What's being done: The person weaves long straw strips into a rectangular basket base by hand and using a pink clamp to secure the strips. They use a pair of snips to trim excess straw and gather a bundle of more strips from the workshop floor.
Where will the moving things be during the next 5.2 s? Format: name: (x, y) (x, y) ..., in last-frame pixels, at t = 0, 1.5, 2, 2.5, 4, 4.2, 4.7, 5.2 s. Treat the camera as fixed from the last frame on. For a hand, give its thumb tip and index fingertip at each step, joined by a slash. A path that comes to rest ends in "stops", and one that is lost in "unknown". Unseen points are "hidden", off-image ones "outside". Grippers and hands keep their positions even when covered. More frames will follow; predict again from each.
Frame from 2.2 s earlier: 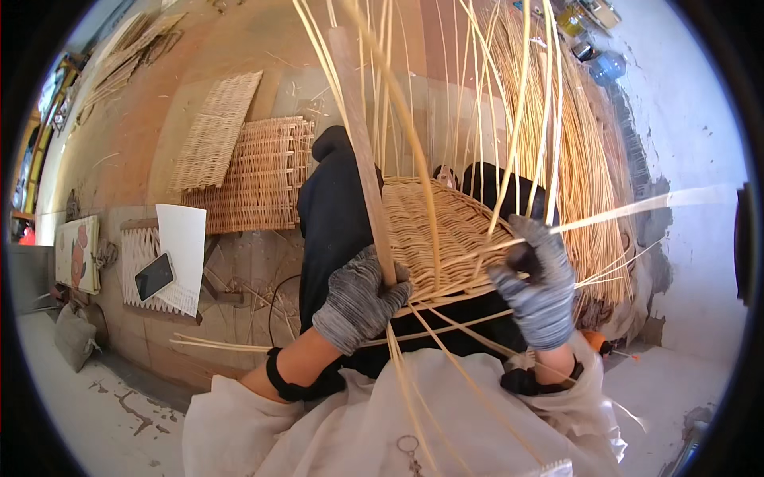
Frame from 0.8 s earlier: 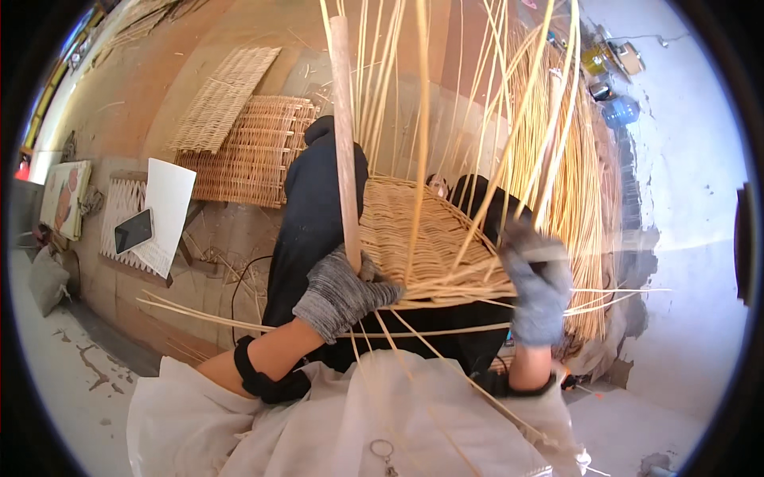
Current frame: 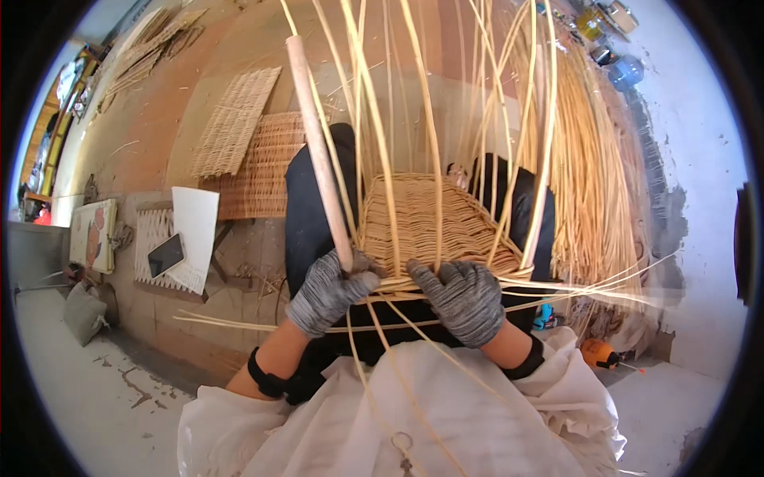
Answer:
woven rectangular straw basket: (430, 233) (439, 216) (454, 218) (431, 205) (414, 226) (403, 220) (415, 196) (430, 245)
left hand: (378, 282)/(370, 260) (448, 270)/(446, 241) (445, 268)/(456, 217) (449, 272)/(476, 233) (490, 190)/(506, 153) (473, 215)/(476, 175) (521, 200)/(492, 204) (415, 304)/(406, 292)
right hand: (437, 287)/(419, 259) (531, 267)/(507, 274) (537, 268)/(524, 272) (509, 264)/(487, 269) (474, 269)/(475, 240) (476, 268)/(498, 237) (503, 256)/(523, 227) (531, 240)/(534, 230)

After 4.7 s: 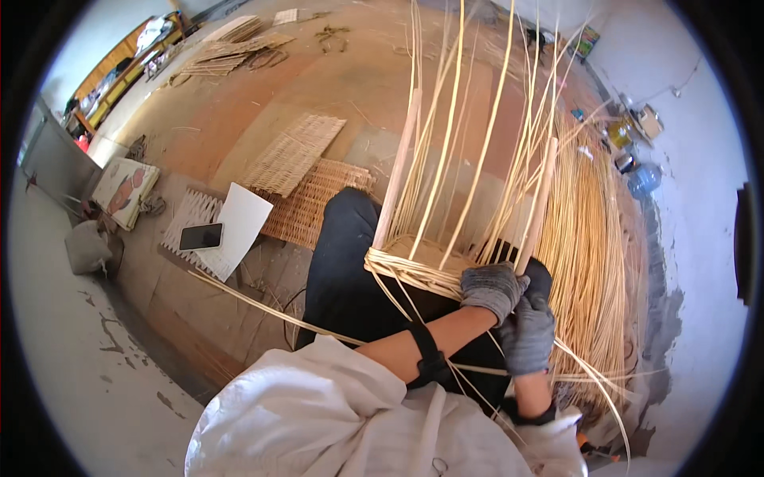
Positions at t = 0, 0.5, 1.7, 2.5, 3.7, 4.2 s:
woven rectangular straw basket: (444, 256) (446, 298) (401, 281) (418, 296) (436, 288) (436, 290)
left hand: (527, 276)/(503, 278) (435, 318)/(428, 314) (346, 297)/(366, 281) (345, 294)/(348, 287) (363, 287)/(356, 280) (356, 288)/(343, 269)
right hand: (503, 319)/(523, 297) (528, 318)/(533, 310) (375, 332)/(352, 307) (417, 255)/(426, 222) (484, 254)/(479, 252) (495, 301)/(509, 284)

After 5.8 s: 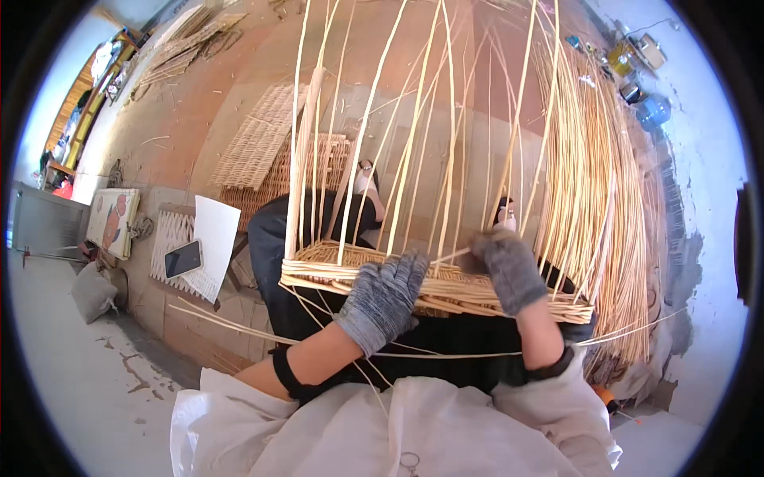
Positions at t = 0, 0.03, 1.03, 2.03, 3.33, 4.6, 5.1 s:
woven rectangular straw basket: (436, 284) (437, 284) (440, 280) (497, 196) (446, 247) (493, 205) (493, 205)
few long spare straw strips: (424, 355) (424, 355) (424, 355) (424, 355) (358, 327) (556, 229) hidden
left hand: (419, 315)/(421, 263) (420, 309)/(418, 257) (463, 314)/(472, 281) (355, 111)/(361, 122) (238, 258)/(233, 222) (611, 205)/(602, 175) (491, 337)/(473, 345)
right hand: (475, 248)/(470, 238) (472, 241)/(467, 229) (454, 226)/(448, 213) (654, 219)/(650, 219) (609, 275)/(605, 274) (582, 320)/(580, 306) (616, 365)/(622, 366)

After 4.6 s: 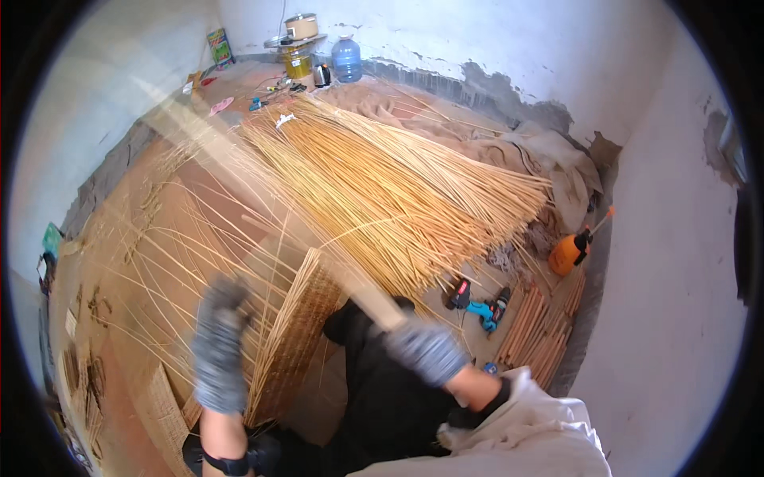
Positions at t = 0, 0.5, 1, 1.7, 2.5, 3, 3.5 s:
woven rectangular straw basket: (292, 334) (292, 334) (292, 334) (291, 330) (286, 396) (280, 399) (269, 403)
purple-handled snips: hidden (469, 381) (469, 381) (501, 360) (414, 456) (293, 411) (253, 419)
trimmed straw offcuts: hidden hidden hidden hidden hidden (275, 284) (233, 306)
left hand: (233, 314)/(230, 285) (377, 412)/(385, 421) (304, 410)/(301, 408) (266, 377)/(250, 358) (242, 380)/(223, 361) (267, 369)/(262, 357) (250, 362)/(245, 353)
right hand: (404, 329)/(388, 324) (545, 228)/(550, 219) (474, 375)/(483, 371) (500, 366)/(499, 360) (444, 432)/(427, 434) (341, 412)/(338, 379) (290, 410)/(311, 395)

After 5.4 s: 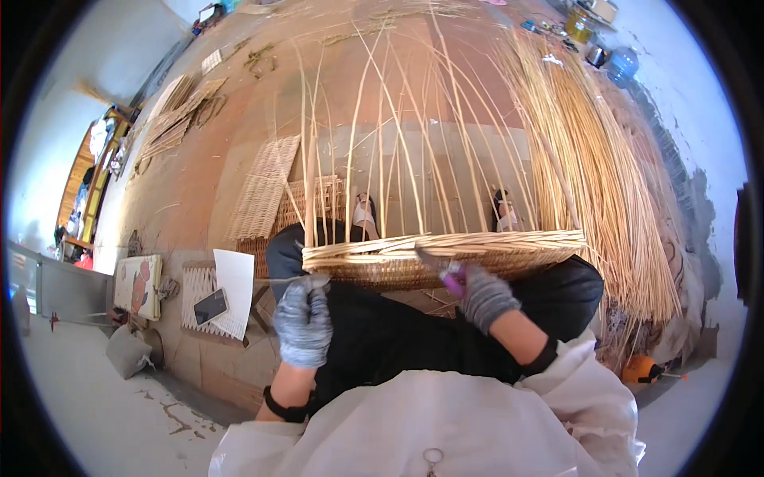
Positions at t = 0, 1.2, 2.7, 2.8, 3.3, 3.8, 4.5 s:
woven rectangular straw basket: (442, 256) (451, 248) (473, 210) (478, 212) (476, 208) (476, 208) (442, 190)
purple-handled snips: (444, 272) (556, 264) (540, 258) (541, 249) (515, 237) (468, 251) (536, 287)
trimmed straw offcuts: hidden (592, 237) (612, 155) (622, 160) (527, 78) (213, 196) hidden
left hand: (315, 287)/(320, 280) (473, 253)/(462, 216) (544, 197)/(548, 163) (544, 203)/(545, 185) (517, 154)/(502, 159) (230, 164)/(247, 165) (528, 196)/(504, 142)
right hand: (463, 283)/(463, 273) (544, 297)/(563, 279) (530, 296)/(559, 255) (536, 283)/(567, 242) (514, 268)/(539, 229) (484, 271)/(497, 242) (509, 298)/(525, 280)

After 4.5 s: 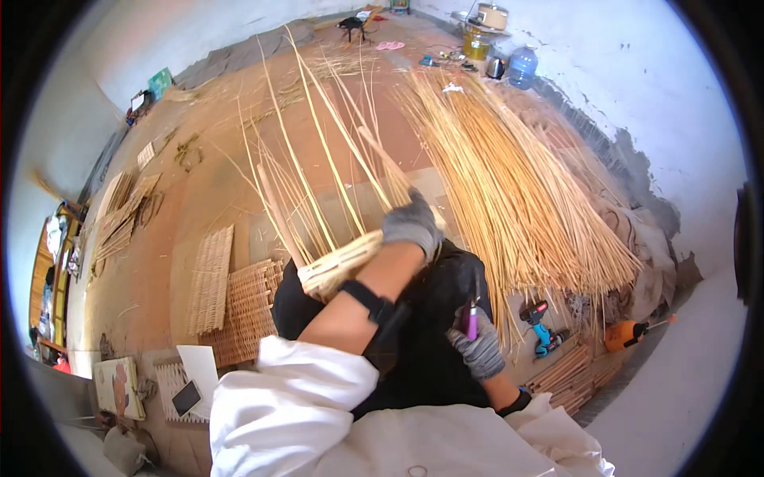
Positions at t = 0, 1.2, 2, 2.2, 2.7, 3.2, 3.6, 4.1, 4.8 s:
woven rectangular straw basket: (364, 253) (373, 304) (385, 299) (385, 299) (385, 299) (385, 299) (385, 299) (377, 284) (375, 262)
purple-handled snips: (473, 316) (420, 298) (296, 354) (386, 360) (424, 305) (633, 260) (543, 228) (482, 290) (612, 13)
trimmed straw offcuts: hidden hidden (174, 189) (254, 181) (450, 185) (162, 216) (211, 276) (358, 213) (306, 182)
left hand: (443, 237)/(412, 195) (245, 287)/(271, 287) (202, 247)/(215, 243) (373, 248)/(379, 239) (416, 241)/(416, 242) (199, 265)/(203, 265) (225, 306)/(213, 281) (379, 286)/(374, 248) (362, 266)/(346, 210)
right hand: (449, 333)/(461, 313) (425, 309)/(433, 275) (321, 370)/(324, 341) (397, 385)/(401, 352) (438, 328)/(451, 287) (561, 269)/(557, 260) (490, 249)/(494, 242) (493, 311)/(505, 287) (542, 100)/(549, 88)

